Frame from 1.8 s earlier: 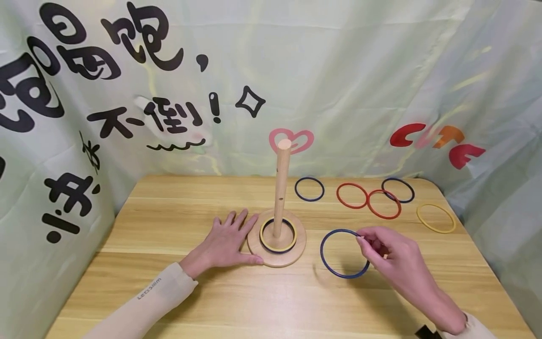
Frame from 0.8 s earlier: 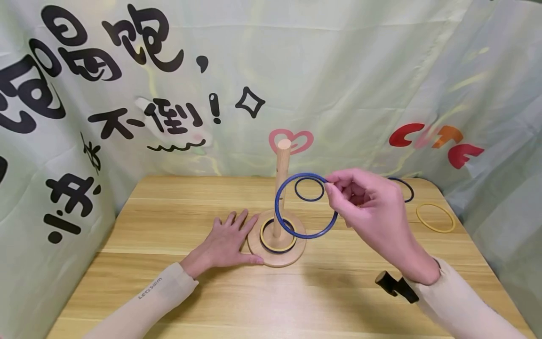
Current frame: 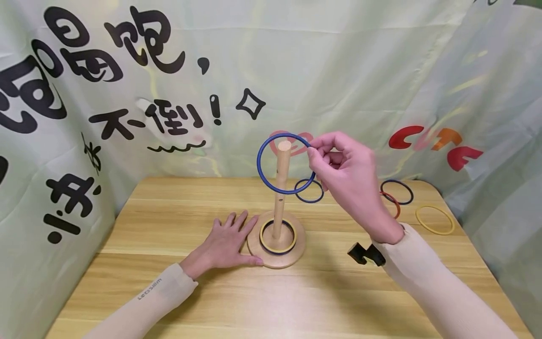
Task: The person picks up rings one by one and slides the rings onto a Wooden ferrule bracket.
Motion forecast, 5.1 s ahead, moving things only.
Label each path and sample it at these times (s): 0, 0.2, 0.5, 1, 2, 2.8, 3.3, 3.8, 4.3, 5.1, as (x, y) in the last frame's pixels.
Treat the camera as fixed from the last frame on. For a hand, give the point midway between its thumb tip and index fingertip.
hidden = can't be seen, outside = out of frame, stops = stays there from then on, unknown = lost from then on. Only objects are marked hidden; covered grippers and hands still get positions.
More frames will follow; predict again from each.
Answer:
blue plastic ring: (286, 164) (284, 172) (280, 191) (278, 224) (278, 234) stops
right hand: (313, 152) (308, 161) (302, 181) (297, 214) (294, 226) (302, 224) (343, 221) (397, 217) (427, 224) (433, 232)

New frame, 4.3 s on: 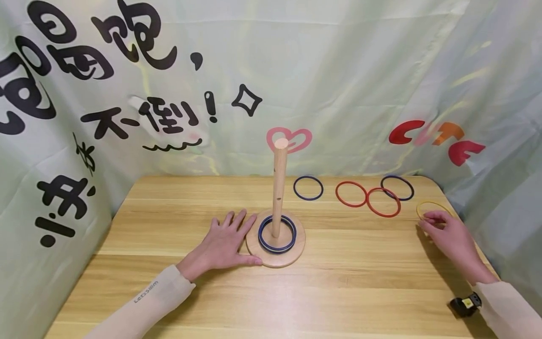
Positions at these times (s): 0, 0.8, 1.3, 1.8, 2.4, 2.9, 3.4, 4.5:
yellow plastic ring: (434, 214) (434, 217) (421, 226) (395, 228) (358, 239) (322, 217) (298, 184) (279, 188)
right hand: (429, 220) (435, 228) (427, 232) (408, 233) (376, 222) (347, 202) (331, 170) (304, 180)

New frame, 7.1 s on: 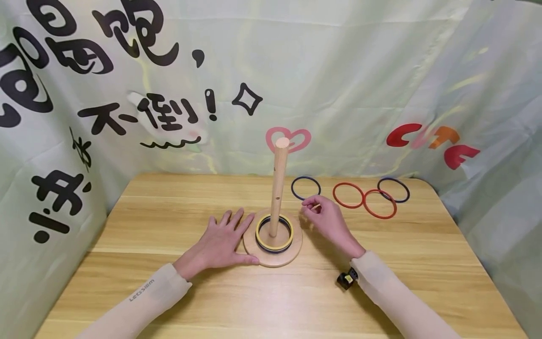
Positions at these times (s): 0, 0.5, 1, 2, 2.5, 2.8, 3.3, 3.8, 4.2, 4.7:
blue plastic ring: (306, 188) (306, 189) (310, 197) (320, 236) (311, 247) (299, 240) (281, 210) (281, 165) (280, 173) (272, 203)
right hand: (307, 208) (309, 201) (312, 210) (327, 239) (316, 240) (316, 229) (308, 190) (313, 153) (306, 163) (295, 194)

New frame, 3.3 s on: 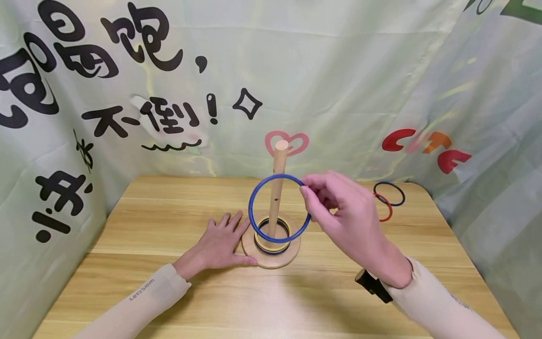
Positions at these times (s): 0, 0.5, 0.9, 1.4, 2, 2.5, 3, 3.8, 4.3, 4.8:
blue plastic ring: (280, 208) (280, 166) (279, 174) (271, 204) (273, 221) (273, 228) (273, 231) stops
right hand: (306, 190) (311, 155) (304, 165) (293, 196) (293, 214) (293, 222) (294, 225) (293, 227) (301, 225) (335, 217)

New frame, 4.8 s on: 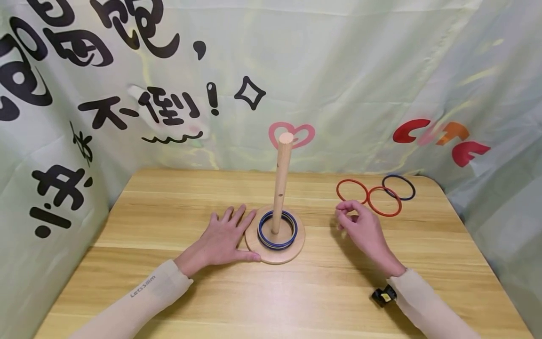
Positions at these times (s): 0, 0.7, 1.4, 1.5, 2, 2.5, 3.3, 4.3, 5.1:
red plastic ring: (384, 202) (384, 202) (385, 203) (387, 205) (384, 214) (369, 228) (335, 236) (292, 175) (283, 175)
right hand: (342, 212) (377, 209) (382, 217) (383, 218) (388, 224) (380, 230) (353, 222) (325, 156) (307, 162)

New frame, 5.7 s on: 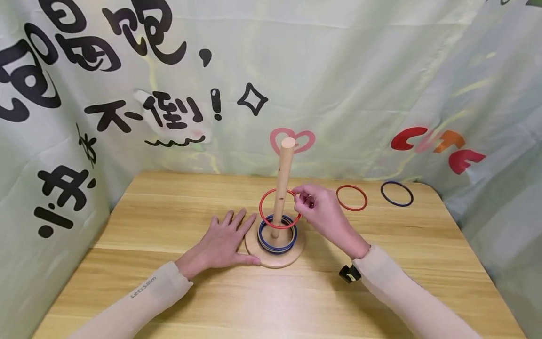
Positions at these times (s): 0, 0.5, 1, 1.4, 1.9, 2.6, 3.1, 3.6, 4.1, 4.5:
red plastic ring: (280, 208) (278, 223) (278, 229) stops
right hand: (299, 197) (295, 213) (295, 220) (296, 222) (313, 219) (370, 206) (396, 199) (401, 205) stops

